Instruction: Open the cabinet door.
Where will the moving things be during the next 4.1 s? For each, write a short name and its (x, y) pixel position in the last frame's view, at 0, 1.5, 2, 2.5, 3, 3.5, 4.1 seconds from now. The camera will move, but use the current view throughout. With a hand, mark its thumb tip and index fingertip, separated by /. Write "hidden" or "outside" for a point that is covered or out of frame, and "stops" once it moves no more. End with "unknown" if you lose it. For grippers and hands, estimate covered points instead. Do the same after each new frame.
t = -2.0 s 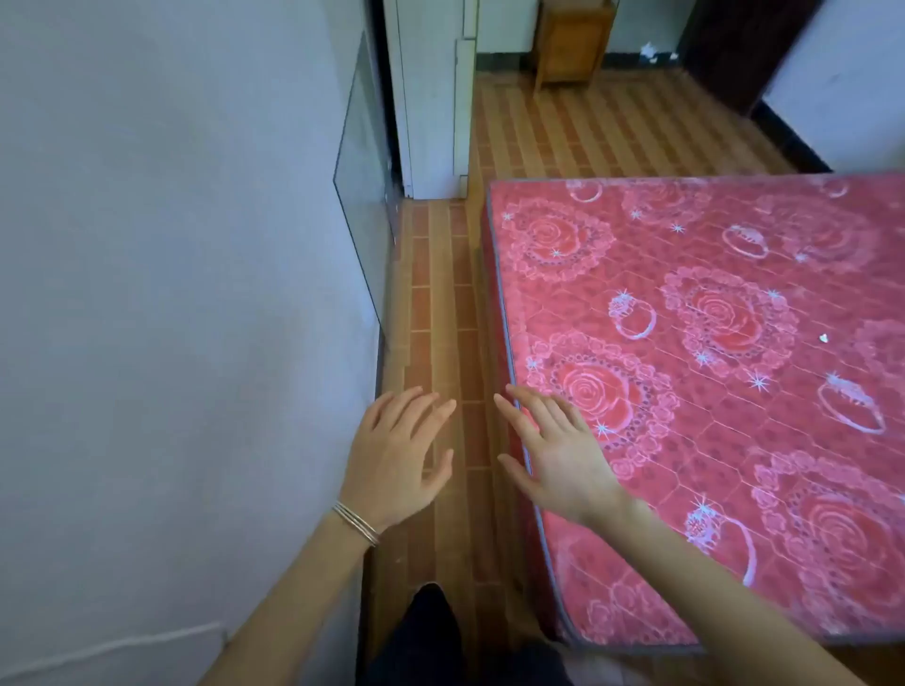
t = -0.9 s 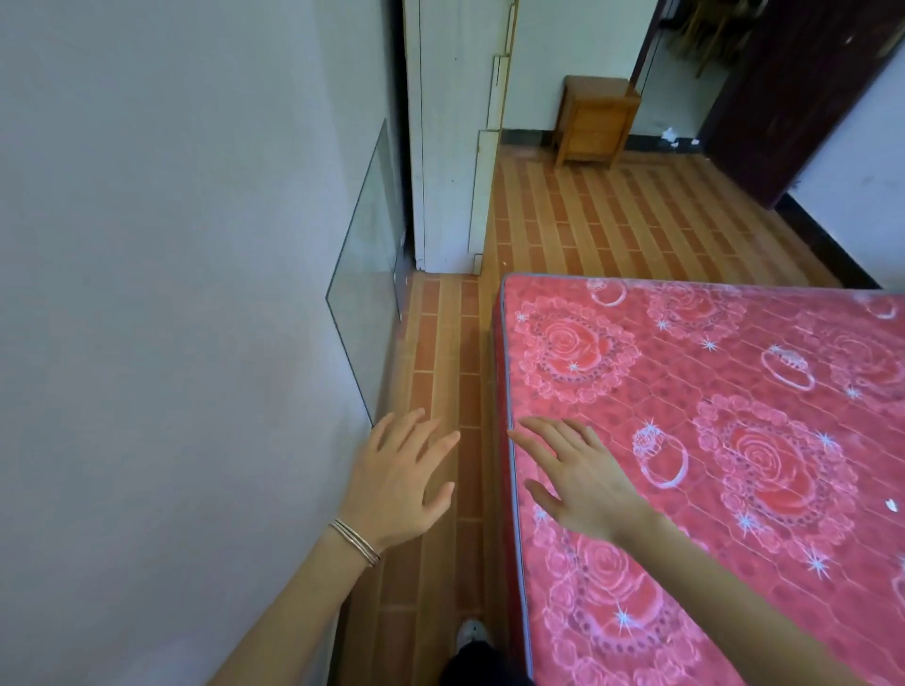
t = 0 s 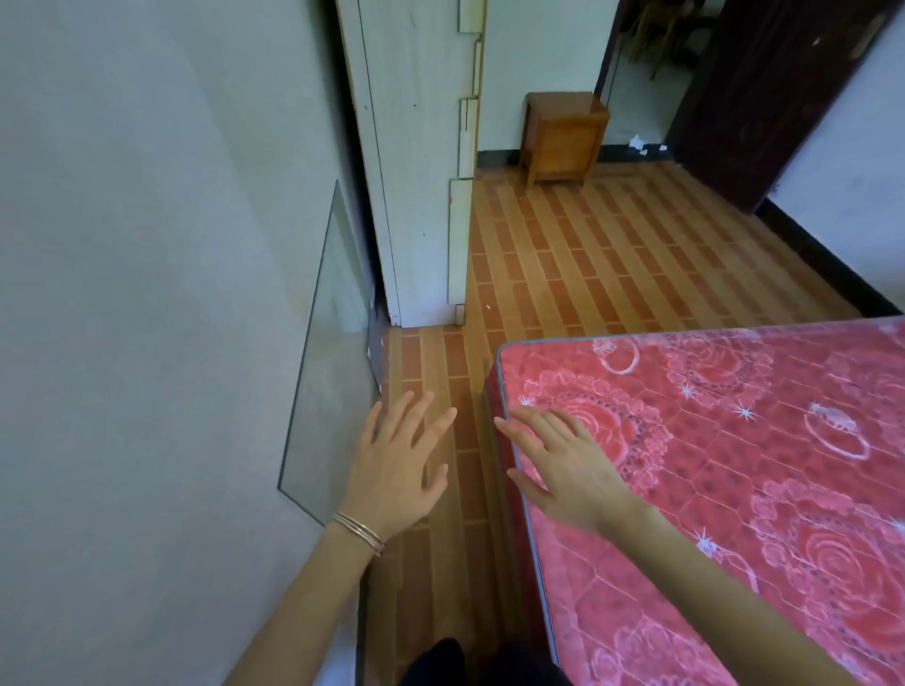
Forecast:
left hand: (450, 461)/(450, 410) (441, 177)/(443, 171) (443, 169)/(450, 161) (476, 134)/(482, 130) (485, 126)/(495, 121) (502, 134)/(512, 127) (575, 105)/(577, 98)
right hand: (511, 467)/(500, 420) (472, 191)/(471, 172) (473, 168)/(475, 157) (499, 132)/(500, 118) (506, 121)/(511, 117) (521, 127)/(525, 116) (593, 102)/(593, 98)

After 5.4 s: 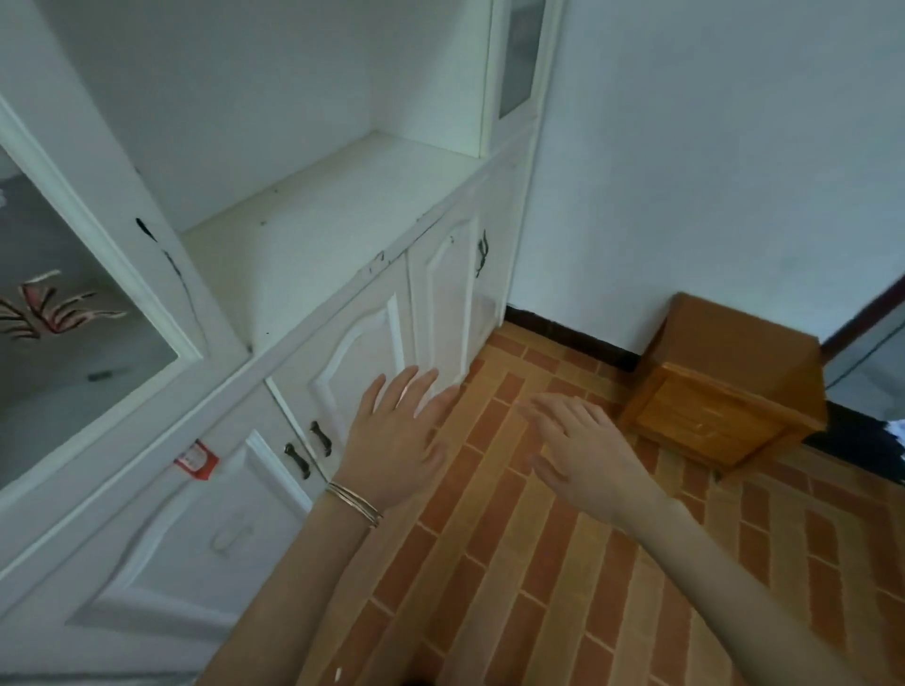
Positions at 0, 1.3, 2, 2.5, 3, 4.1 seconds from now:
left hand: (443, 440)/(447, 395) (127, 47)/outside outside outside outside unknown
right hand: (527, 457)/(518, 405) (220, 45)/outside outside outside outside unknown

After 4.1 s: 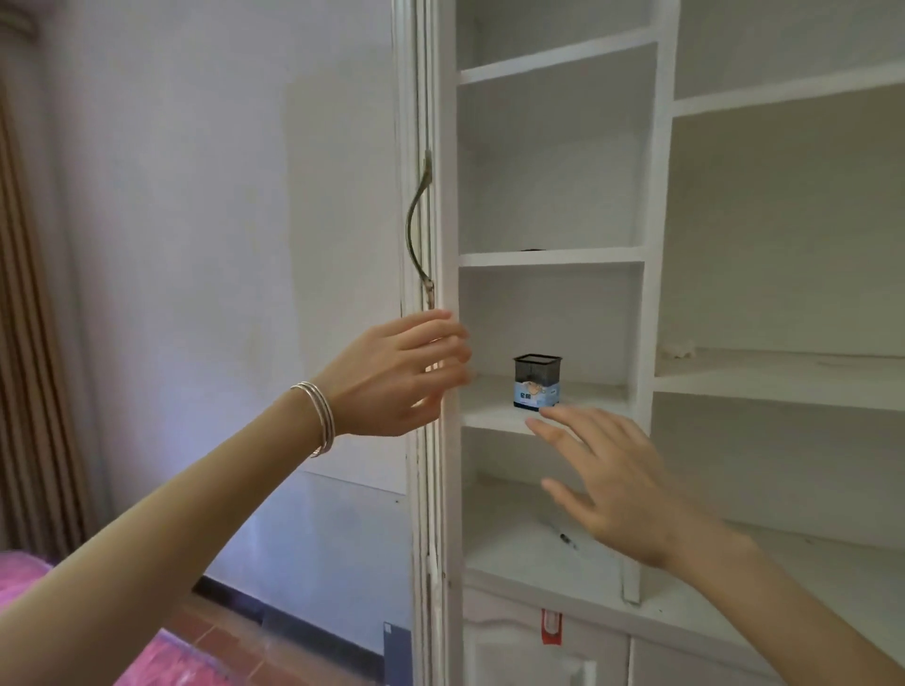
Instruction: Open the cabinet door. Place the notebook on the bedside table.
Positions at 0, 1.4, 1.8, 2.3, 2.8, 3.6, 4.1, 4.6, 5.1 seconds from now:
white glass-paneled cabinet door: (424, 262) (351, 248) stops
left hand: (444, 372)/(457, 372) (427, 352)/(439, 331) (505, 328)/(510, 298) (544, 271)/(538, 227) (546, 270)/(540, 241) (553, 249)/(542, 249) (545, 242)/(534, 250) (541, 248)/(537, 252) (523, 248)/(533, 247)
right hand: (545, 477)/(534, 423) (585, 395)/(566, 355) (649, 360)/(636, 320) (640, 334)/(628, 298) (603, 304)/(590, 273) (604, 310)/(590, 279) (608, 303)/(592, 276) (605, 303)/(591, 275) (604, 295)/(592, 272)

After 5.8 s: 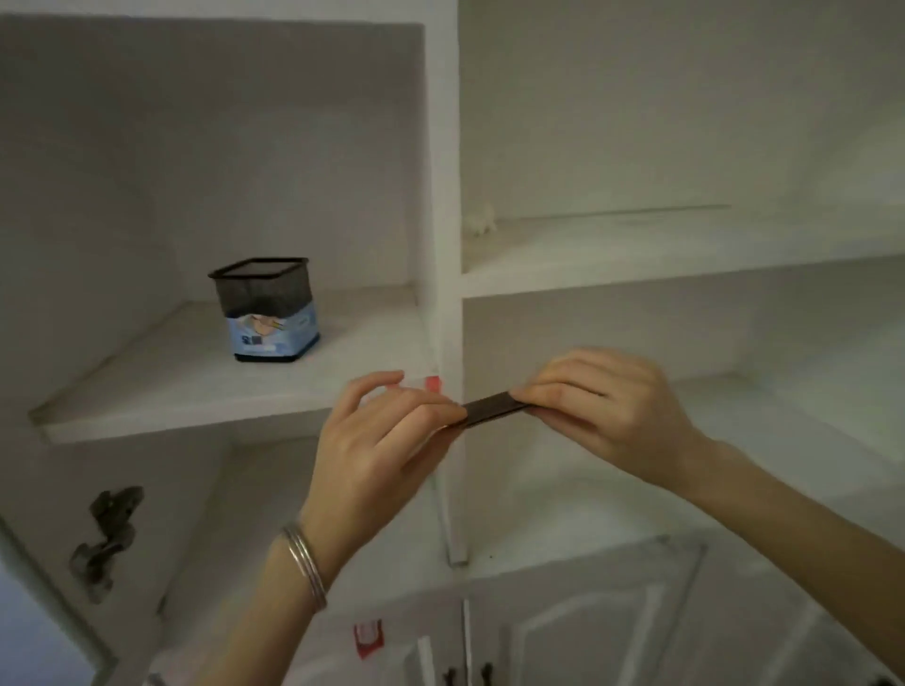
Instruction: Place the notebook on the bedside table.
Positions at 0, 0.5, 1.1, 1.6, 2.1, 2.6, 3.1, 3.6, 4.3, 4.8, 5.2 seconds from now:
small dark notebook with gold lettering: (492, 407) outside hidden hidden outside outside outside outside outside outside outside
left hand: (455, 413)/(455, 407) (873, 667)/(862, 615) outside outside outside outside outside outside outside outside outside
right hand: (524, 399)/(521, 388) outside unknown

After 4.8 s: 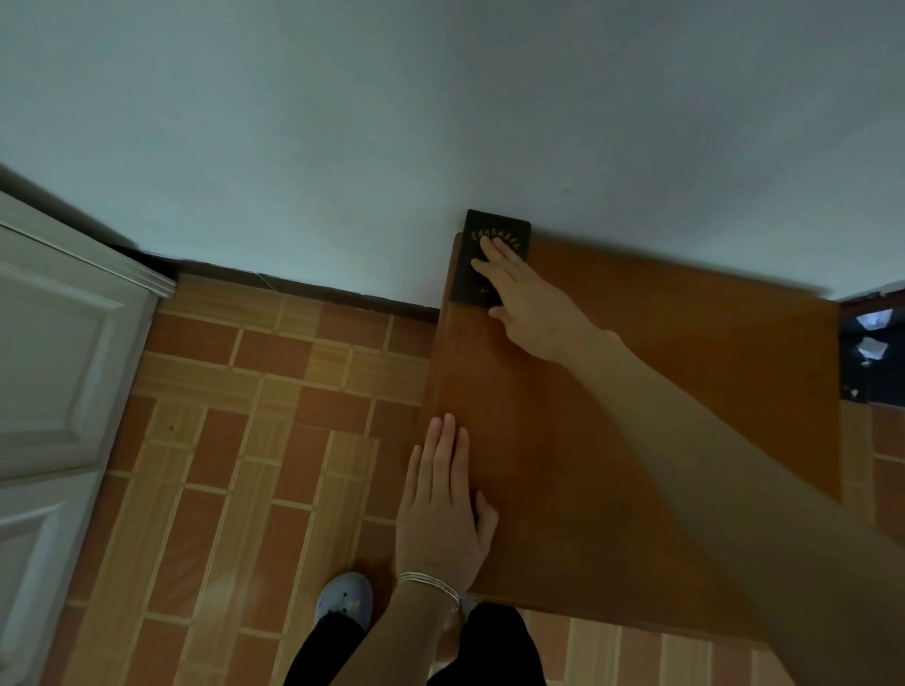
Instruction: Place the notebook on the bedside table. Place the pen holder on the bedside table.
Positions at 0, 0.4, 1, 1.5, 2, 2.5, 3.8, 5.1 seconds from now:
right hand: (493, 305)/(475, 249) (527, 349)/(508, 289) unknown

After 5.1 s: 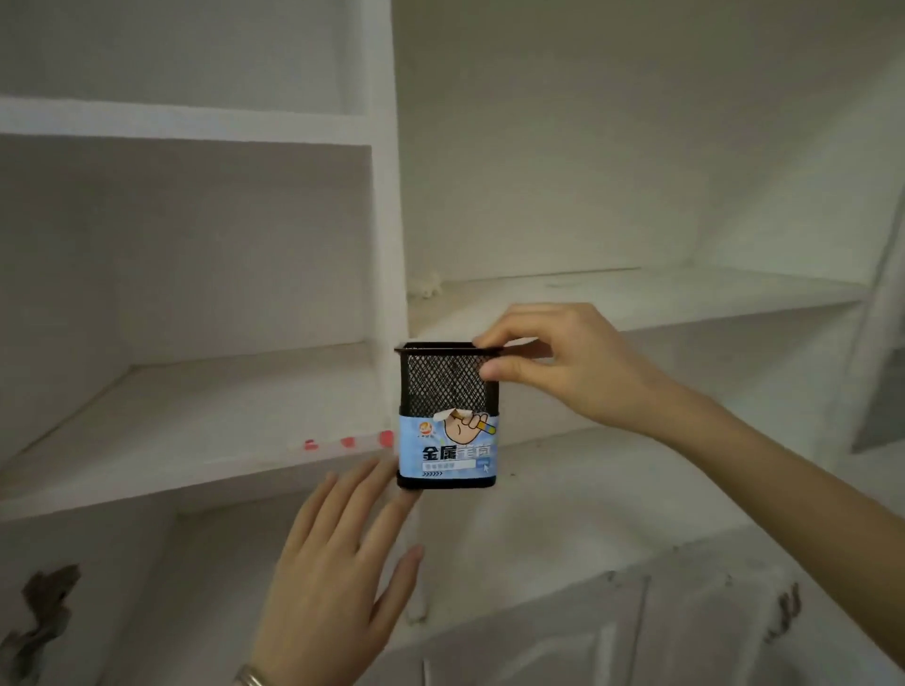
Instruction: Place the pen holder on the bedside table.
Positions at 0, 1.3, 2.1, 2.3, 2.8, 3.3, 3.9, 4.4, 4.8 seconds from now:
black mesh pen holder with blue label: (448, 414) hidden outside outside outside outside outside outside outside
left hand: (417, 541)/(418, 473) outside outside outside outside outside outside outside outside

